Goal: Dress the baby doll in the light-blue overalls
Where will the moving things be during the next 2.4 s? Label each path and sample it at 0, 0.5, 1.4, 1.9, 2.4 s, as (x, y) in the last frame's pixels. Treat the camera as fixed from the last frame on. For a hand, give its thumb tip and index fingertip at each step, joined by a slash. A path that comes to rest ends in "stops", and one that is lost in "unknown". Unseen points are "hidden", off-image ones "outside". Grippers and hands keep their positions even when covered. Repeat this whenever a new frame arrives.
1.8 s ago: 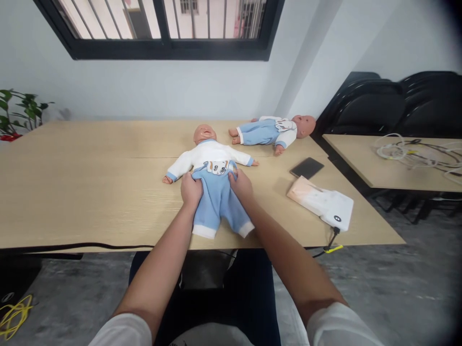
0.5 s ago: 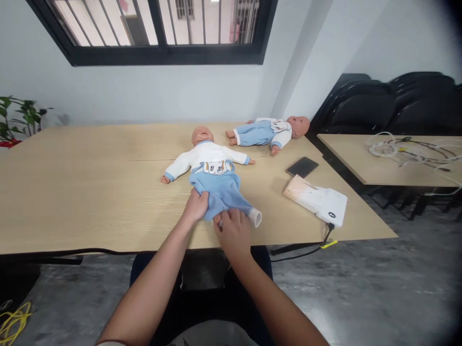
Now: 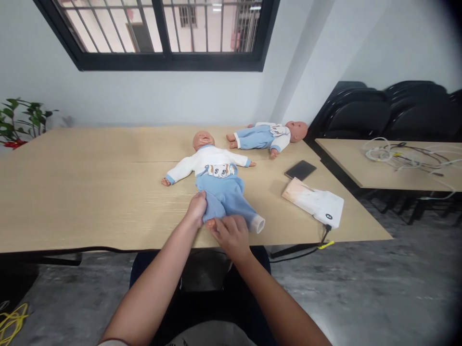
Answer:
light-blue overalls: (223, 194) (225, 197) (215, 200) stops
left hand: (204, 189)/(209, 192) (212, 191)/(212, 192) (226, 208)/(226, 204) (215, 198)/(216, 195) (220, 196)/(223, 194)
right hand: (214, 225)/(213, 221) (208, 238)/(208, 224) (229, 186)/(232, 191) unknown

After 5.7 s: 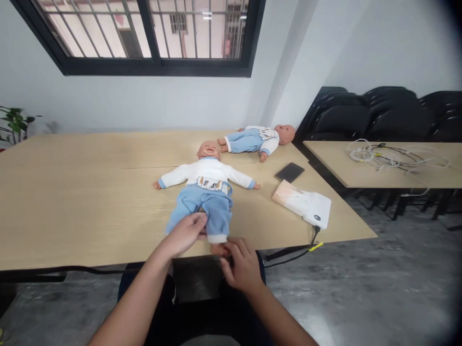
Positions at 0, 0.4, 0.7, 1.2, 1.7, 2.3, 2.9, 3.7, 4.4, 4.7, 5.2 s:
baby doll in white shirt: (208, 186) (206, 186) (210, 186) (212, 184) (212, 185) (212, 184) (214, 189) (217, 202) stops
light-blue overalls: (205, 207) (204, 206) (211, 205) (214, 199) (212, 199) (212, 196) (215, 201) (220, 219) stops
left hand: (202, 210)/(204, 215) (190, 183)/(189, 180) (197, 193)/(197, 190) (192, 172)/(192, 173) (194, 173)/(194, 174) (235, 234)/(243, 226) unknown
right hand: (225, 251)/(224, 244) (226, 186)/(224, 179) (233, 166)/(227, 162) (234, 165)/(231, 164) (232, 188)/(231, 188) (231, 187)/(232, 188) (234, 184)/(232, 184) (214, 185)/(210, 187) (189, 193)/(193, 192) (192, 188)/(197, 188) (235, 186)/(233, 183)

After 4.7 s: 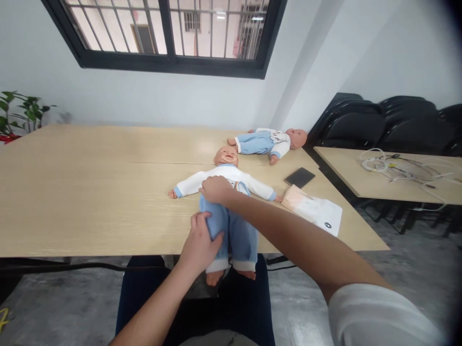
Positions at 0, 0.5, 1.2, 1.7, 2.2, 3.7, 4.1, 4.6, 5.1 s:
baby doll in white shirt: (229, 204) (227, 201) (223, 190) (222, 184) (222, 186) (219, 179) stops
light-blue overalls: (230, 222) (227, 221) (223, 208) (222, 202) (222, 205) (218, 196) stops
left hand: (216, 228)/(210, 214) (204, 190)/(203, 187) (197, 172)/(197, 170) (197, 176)/(192, 171) (194, 179)/(194, 178) (193, 168)/(193, 168) (200, 169)/(198, 167) (204, 175)/(200, 168) (196, 167)/(195, 164)
right hand: (203, 186)/(207, 186) (245, 188)/(243, 184) (242, 168)/(243, 168) (239, 166)/(238, 163) (192, 177)/(189, 177) (203, 169)/(204, 166) (206, 160)/(205, 161) (207, 160)/(206, 160) (204, 171)/(206, 171)

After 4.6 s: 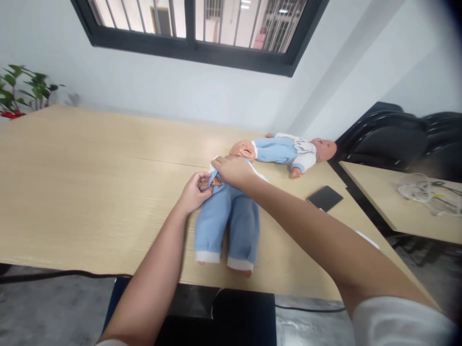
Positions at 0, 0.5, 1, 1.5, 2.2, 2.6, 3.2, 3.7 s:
baby doll in white shirt: (232, 193) (234, 193) (233, 193) (232, 197) (225, 203) stops
light-blue overalls: (229, 214) (229, 215) (227, 214) (226, 219) (223, 227) stops
left hand: (215, 187)/(210, 177) (206, 175)/(205, 171) (211, 176)/(208, 174) (209, 166)/(209, 166) (212, 169)/(208, 167) (210, 169)/(204, 167) (208, 168)/(207, 168) (234, 168)/(233, 166)
right hand: (220, 168)/(218, 167) (216, 183)/(217, 182) (217, 178)/(217, 180) (209, 186)/(213, 173) (190, 206)/(199, 198) (214, 170)/(214, 175) unknown

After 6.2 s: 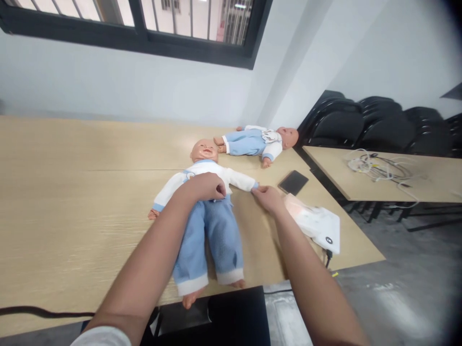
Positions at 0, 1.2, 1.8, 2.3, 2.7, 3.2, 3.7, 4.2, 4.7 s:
left hand: (218, 196)/(223, 197) (232, 181)/(232, 185) (230, 178)/(232, 179) (231, 178)/(234, 183) (231, 182)/(220, 184) (228, 189)/(221, 185) (224, 190)/(221, 187) (228, 196)/(226, 197) (237, 212)/(236, 215)
right hand: (252, 189)/(257, 191) (231, 181)/(226, 169) (231, 185)/(228, 181) (235, 177)/(230, 183) (234, 180)/(228, 186) (234, 185)/(231, 189) (235, 190)/(229, 197) (233, 172)/(233, 180) (221, 162)/(218, 167)

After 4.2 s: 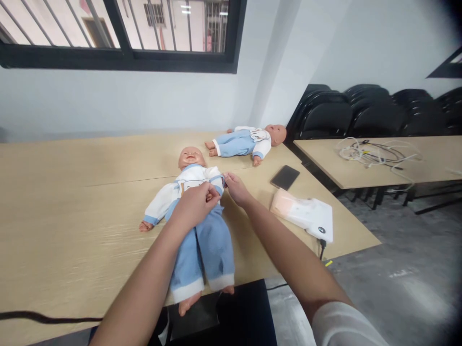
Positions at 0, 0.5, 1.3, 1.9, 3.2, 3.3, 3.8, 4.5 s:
light-blue overalls: (201, 233) (203, 234) (200, 235) (201, 235) (196, 224) stops
left hand: (217, 196)/(215, 198) (224, 211)/(223, 213) (182, 183)/(185, 181) (180, 185)/(182, 182) unknown
right hand: (222, 173)/(223, 181) (210, 165)/(208, 171) (221, 182)/(210, 178) (216, 179)/(213, 176) (211, 173)/(212, 177) (214, 171)/(215, 176) (202, 177)/(206, 170) (217, 225)/(220, 206)

